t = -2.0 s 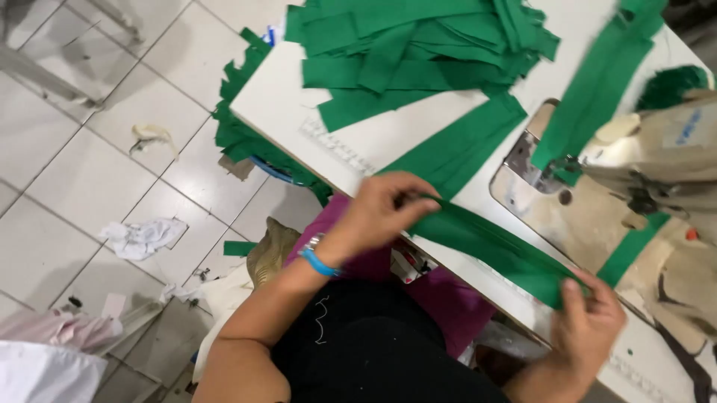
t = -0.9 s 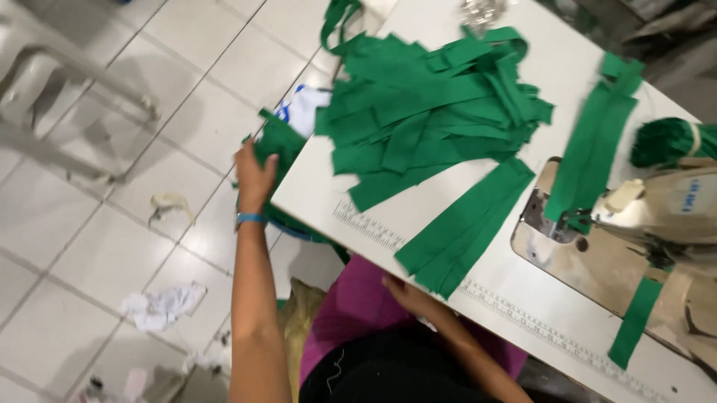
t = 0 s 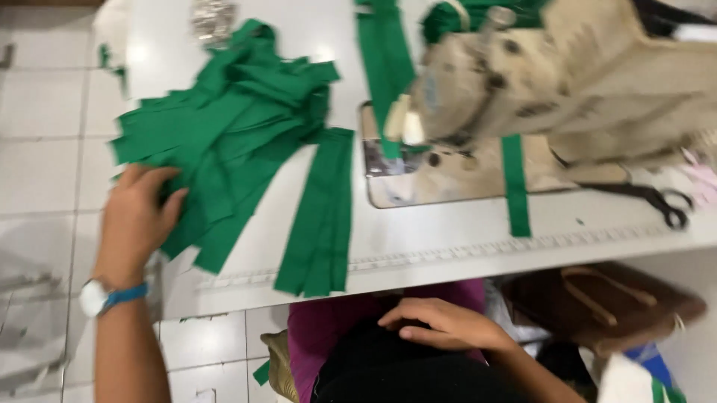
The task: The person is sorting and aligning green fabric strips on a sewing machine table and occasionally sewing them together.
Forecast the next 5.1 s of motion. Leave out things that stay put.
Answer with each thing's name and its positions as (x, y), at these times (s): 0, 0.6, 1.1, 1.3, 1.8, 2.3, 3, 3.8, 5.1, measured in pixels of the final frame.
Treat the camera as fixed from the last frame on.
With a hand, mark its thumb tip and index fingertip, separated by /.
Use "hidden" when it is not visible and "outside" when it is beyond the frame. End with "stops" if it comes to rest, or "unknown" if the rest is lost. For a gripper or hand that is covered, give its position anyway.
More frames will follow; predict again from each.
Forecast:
green fabric strip: hidden (283, 170) (325, 227) (336, 233) (336, 233) (336, 233) (336, 233) (336, 233) hidden
green fabric strip: hidden hidden hidden hidden (259, 90) (286, 190) (324, 222) (324, 222) hidden
green fabric strip: hidden hidden hidden hidden hidden hidden hidden (243, 116) (314, 217)
left hand: (181, 194)/(174, 172) (260, 213)/(256, 211) (325, 145)/(320, 140) (297, 110)/(295, 120) (276, 128)/(264, 108) (296, 157)/(298, 158) (242, 118)/(256, 115) (231, 120)/(234, 113) (317, 291)/(326, 280)
right hand: (400, 333)/(382, 325) (420, 290)/(404, 275) (340, 298)/(325, 253) (385, 310)/(364, 286) (395, 307)/(379, 292) (363, 280)/(345, 260) (394, 291)/(379, 269) (396, 285)/(382, 267) (336, 154)/(320, 153)

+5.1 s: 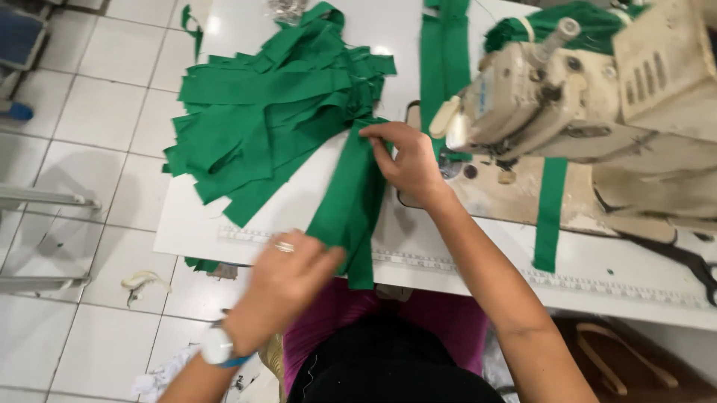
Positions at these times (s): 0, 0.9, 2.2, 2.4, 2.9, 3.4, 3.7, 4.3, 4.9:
green fabric strip: hidden (292, 86) (336, 200) hidden hidden hidden hidden hidden hidden
green fabric strip: hidden hidden (268, 128) (316, 149) (289, 223) (334, 221) (346, 193) (334, 212) hidden
green fabric strip: hidden hidden hidden (257, 178) (257, 178) (257, 178) (257, 178) (279, 177) (320, 201)
left hand: (328, 256)/(339, 249) (305, 105)/(306, 79) (276, 170)/(273, 164) (312, 216)/(323, 212) (181, 210)/(205, 217) (323, 240)/(335, 255) (342, 258)/(333, 256) (271, 199)/(265, 179) (266, 221)/(262, 208)
right hand: (376, 139)/(362, 134) (372, 144)/(369, 129) (371, 153)/(371, 126) (331, 195)/(335, 147) (358, 179)/(357, 178) (337, 231)/(329, 221) (379, 157)/(365, 150) (344, 155)/(352, 149) (372, 140)/(366, 127)

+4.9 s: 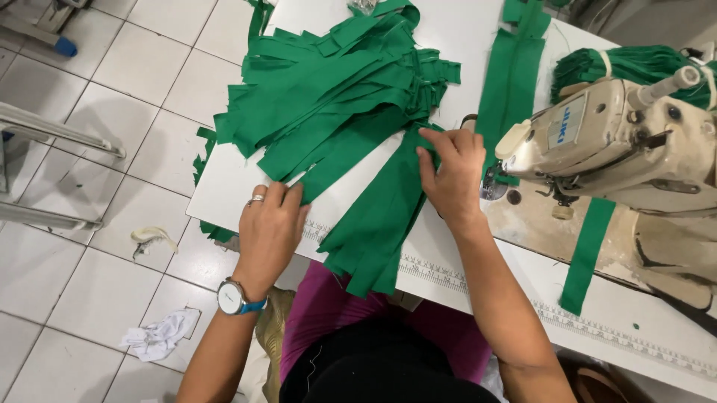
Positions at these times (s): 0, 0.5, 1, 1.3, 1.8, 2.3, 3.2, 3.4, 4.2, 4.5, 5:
green fabric strip: (342, 159) (355, 206) (503, 272) (553, 267) (576, 235) (579, 240) (586, 306) (578, 400) (376, 197) (370, 209) hidden
green fabric strip: hidden hidden hidden hidden hidden hidden hidden hidden hidden (291, 103) (317, 118)
left hand: (301, 207)/(300, 193) (309, 221)/(322, 226) (478, 286)/(476, 275) (581, 218)/(569, 219) (594, 179)/(586, 182) (552, 183)/(546, 188) (553, 163)/(550, 167) (583, 222)/(589, 210) (342, 263)/(335, 237) (250, 162)/(248, 145) (277, 190)/(285, 181)
right hand: (424, 147)/(421, 132) (389, 185)/(385, 183) (530, 297)/(541, 286) (565, 308)/(563, 297) (599, 307)/(593, 285) (590, 307)/(594, 292) (583, 392)/(589, 380) outside (415, 153)/(415, 148) (403, 146)/(405, 134) (316, 163)/(305, 136)

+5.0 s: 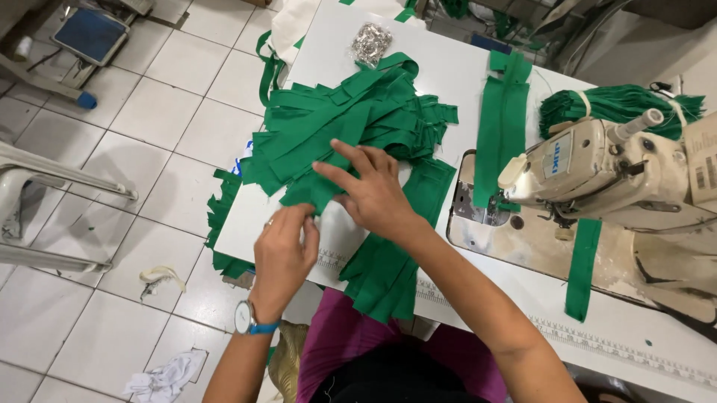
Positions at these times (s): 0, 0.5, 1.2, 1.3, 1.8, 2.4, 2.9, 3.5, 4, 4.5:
green fabric strip: (338, 154) (331, 205) (385, 226) (385, 226) (385, 226) hidden hidden hidden hidden hidden
green fabric strip: hidden hidden (345, 140) (341, 135) (348, 139) (378, 211) (365, 216) (365, 216) hidden hidden
green fabric strip: hidden hidden hidden hidden hidden (356, 176) (367, 169) (382, 193) (372, 220) (362, 231)
left hand: (305, 220)/(312, 211) (247, 259)/(249, 253) (297, 214)/(299, 203) (291, 194)/(293, 179) (294, 184)/(289, 182) (348, 249)/(337, 248) (346, 196)/(343, 195) (348, 230)/(365, 224) (328, 267)/(333, 261) (315, 291)/(328, 278)
right hand: (337, 194)/(328, 170) (395, 168)/(382, 151) (415, 108)/(408, 97) (408, 110)/(400, 100) (411, 105)/(409, 104) (423, 171)/(419, 170) (407, 146)/(410, 139) (422, 135)/(413, 126) (415, 161)/(403, 167) (386, 189)/(393, 179)

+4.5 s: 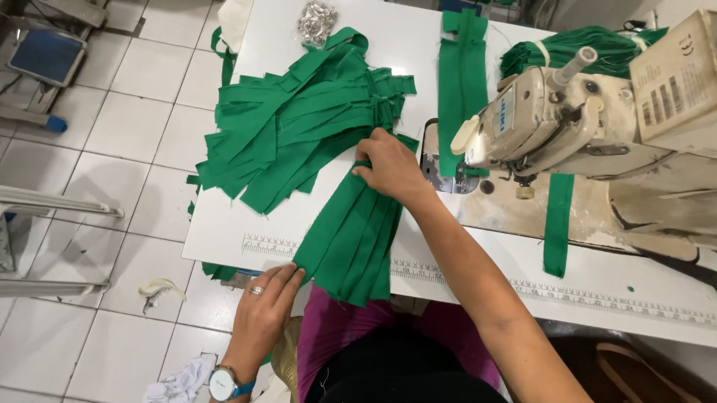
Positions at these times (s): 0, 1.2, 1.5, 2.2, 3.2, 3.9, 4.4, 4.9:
green fabric strip: hidden (312, 108) (338, 150) (302, 176) (332, 219) (340, 212) stops
green fabric strip: hidden hidden hidden hidden hidden hidden (331, 120) (398, 261)
left hand: (291, 285)/(303, 270) (299, 146)/(301, 144) (328, 194)/(332, 192) (264, 222)/(266, 214) (307, 277)/(298, 263) (292, 160)/(272, 146) (305, 154)/(302, 154) (350, 244)/(364, 235)
right hand: (355, 171)/(361, 160) (357, 150)/(353, 120) (351, 167)/(341, 163) (357, 153)/(349, 149) (369, 156)/(379, 157) (386, 143)/(392, 134) (362, 155)/(360, 115) (453, 282)/(441, 276)

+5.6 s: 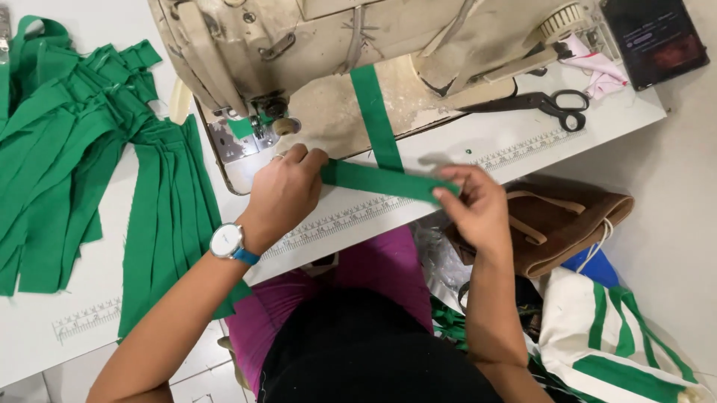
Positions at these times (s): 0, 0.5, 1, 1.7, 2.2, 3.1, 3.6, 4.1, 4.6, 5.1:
green fabric strip: (383, 181) (377, 187) (383, 115) (372, 129) (372, 129) hidden hidden hidden hidden hidden
green fabric strip: hidden hidden hidden (49, 150) (226, 237) (371, 132) (367, 129) stops
green fabric strip: hidden hidden hidden hidden hidden hidden (58, 198) (56, 170) (254, 249) (378, 193)
left hand: (312, 172)/(318, 164) (320, 171)/(324, 161) (350, 159)/(341, 145) (78, 135)/(70, 134) (311, 281)/(309, 278) (374, 101)/(347, 70) (71, 201)/(67, 205) (38, 185)/(32, 177) (228, 266)/(237, 247) (332, 187)/(332, 182)
right hand: (432, 194)/(438, 170) (427, 203)/(423, 196) (418, 177)/(416, 162) (329, 221)/(323, 218) (312, 227)/(302, 216) (391, 173)/(392, 156) (367, 210)/(364, 200) (330, 245)/(325, 235) (340, 260)/(318, 212) (447, 189)/(437, 178)

